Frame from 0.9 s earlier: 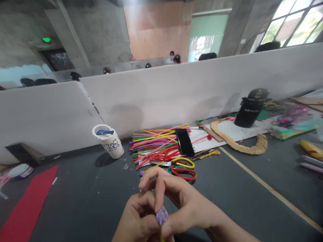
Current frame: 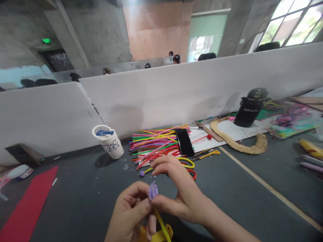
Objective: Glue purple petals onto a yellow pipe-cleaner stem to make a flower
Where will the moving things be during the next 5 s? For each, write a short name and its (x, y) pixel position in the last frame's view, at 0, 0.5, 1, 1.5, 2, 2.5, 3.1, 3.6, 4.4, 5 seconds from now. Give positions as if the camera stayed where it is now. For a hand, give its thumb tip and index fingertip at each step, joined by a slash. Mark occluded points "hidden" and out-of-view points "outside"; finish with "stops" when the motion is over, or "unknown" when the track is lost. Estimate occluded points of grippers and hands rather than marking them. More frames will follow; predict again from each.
purple flower on yellow pipe-cleaner stem: (153, 194) (148, 183) (140, 181) (139, 178) (116, 177) (114, 186) (132, 195) stops
yellow hot glue gun: (155, 236) (155, 236) (155, 236) (155, 236) (140, 241) (150, 211) (164, 226) (169, 227) (167, 226) (167, 225)
left hand: (155, 197)/(155, 199) (153, 183)/(153, 190) (146, 182)/(148, 195) (144, 180)/(144, 191) (120, 179)/(119, 183) (118, 188)/(117, 190) (135, 200)/(136, 198) (137, 200)/(139, 200) stops
right hand: (149, 199)/(152, 179) (150, 192)/(166, 200) (158, 182)/(157, 193) (159, 168)/(165, 182) outside/(151, 230) (157, 215)/(153, 210) (155, 234)/(162, 239) (159, 234)/outside (155, 229)/outside (155, 230)/outside

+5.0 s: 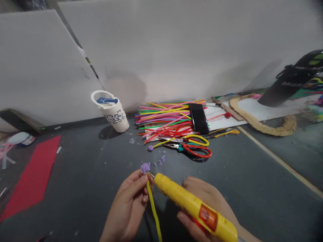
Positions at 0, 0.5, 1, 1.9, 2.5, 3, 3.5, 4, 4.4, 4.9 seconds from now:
purple flower on yellow pipe-cleaner stem: (145, 169) (145, 169) (144, 169) (120, 160) (132, 144) (133, 145) (150, 150) (155, 153) (156, 153) (160, 156)
yellow hot glue gun: (195, 206) (195, 206) (192, 206) (145, 203) (150, 205) stops
small purple petal: hidden hidden hidden hidden hidden (153, 150) (156, 151) (160, 156) (167, 157) (165, 155)
left hand: (150, 175)/(150, 175) (150, 175)/(151, 174) (149, 173)/(150, 175) (127, 166)/(126, 167) (138, 149)/(137, 152) (139, 151)/(139, 155) (158, 154)/(155, 152) (161, 159)/(158, 159) (162, 160)/(161, 156) (165, 161)/(165, 159)
right hand: (174, 206)/(189, 220) (173, 210)/(187, 215) (173, 203)/(185, 215) (160, 208)/(148, 203) (147, 172)/(143, 165) (150, 150)/(150, 154) (158, 151)/(156, 157) (161, 155)/(163, 159) (169, 151)/(174, 159) (167, 152)/(170, 160)

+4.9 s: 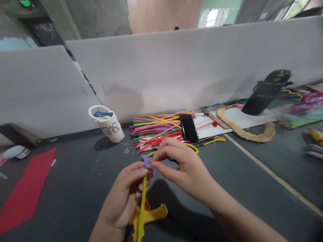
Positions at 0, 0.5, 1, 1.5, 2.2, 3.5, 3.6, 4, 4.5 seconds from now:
right hand: (153, 161)/(154, 168) (155, 161)/(154, 167) (155, 163)/(151, 167) (154, 168)/(148, 170) (156, 170)/(149, 173) (157, 167)/(150, 172) (157, 167)/(152, 170) (158, 164)/(162, 171) (157, 166)/(157, 173)

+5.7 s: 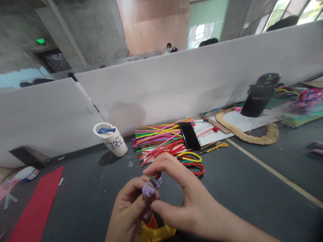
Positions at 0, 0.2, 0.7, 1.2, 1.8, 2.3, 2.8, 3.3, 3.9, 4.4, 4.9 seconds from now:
purple flower on yellow pipe-cleaner stem: (148, 190) (149, 196) (150, 199) (147, 183) (143, 180) (148, 181) (141, 178) (128, 179) (122, 184) (163, 194) (163, 194)
yellow hot glue gun: (154, 233) (154, 233) (154, 233) (154, 233) (154, 233) (154, 233) (154, 233) (141, 231) (210, 199) (199, 183) (191, 180)
left hand: (152, 188)/(152, 194) (153, 193)/(152, 192) (154, 198)/(152, 188) (150, 184)/(150, 187) (149, 180)/(148, 187) (153, 182)/(154, 189) (147, 182)/(148, 188) (132, 184)/(133, 190) (128, 186)/(125, 197) (170, 201)/(164, 204) (172, 200)/(164, 208)
right hand: (157, 200)/(146, 179) (154, 204)/(141, 191) (155, 212)/(142, 197) (162, 168)/(160, 177) (157, 171)/(153, 172) (153, 187)/(147, 181) (157, 182)/(154, 182) (149, 226)/(143, 224) (177, 204)/(178, 203) (174, 195)/(177, 187) (168, 192)/(170, 189)

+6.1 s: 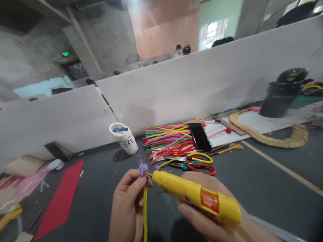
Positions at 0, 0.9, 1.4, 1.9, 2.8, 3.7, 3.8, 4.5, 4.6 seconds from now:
purple flower on yellow pipe-cleaner stem: (143, 171) (143, 171) (143, 171) (143, 170) (126, 165) (134, 165) (134, 165) (158, 172) (160, 173)
yellow hot glue gun: (194, 195) (194, 200) (194, 203) (176, 205) (156, 208) (159, 216) stops
left hand: (150, 174)/(145, 177) (149, 175)/(145, 179) (148, 173)/(146, 180) (149, 174)/(144, 178) (131, 169)/(127, 171) (138, 168)/(136, 173) (138, 168)/(136, 173) (160, 176)/(159, 180) (163, 176)/(162, 182)

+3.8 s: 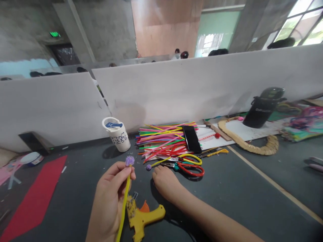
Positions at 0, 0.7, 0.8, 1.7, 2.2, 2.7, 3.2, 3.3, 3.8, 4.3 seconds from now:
purple flower on yellow pipe-cleaner stem: (130, 163) (153, 171) (156, 172) (162, 175) (158, 174) (159, 175) (158, 175) (158, 175) (161, 176) (162, 176)
left hand: (134, 166)/(131, 171) (156, 175)/(154, 179) (158, 175)/(157, 181) (162, 178)/(161, 185) (162, 179)/(159, 184) (162, 179)/(160, 182) (161, 179)/(159, 182) (161, 179)/(160, 183) (165, 179)/(163, 184) (165, 181)/(166, 186)
right hand: (148, 182)/(148, 174) (168, 171)/(170, 172) (170, 171)/(172, 172) (167, 173)/(169, 178) (171, 179)/(167, 182) (167, 181)/(161, 179) (169, 179)/(169, 181) (168, 179)/(170, 174) (168, 180)/(170, 170) (169, 180)/(173, 172)

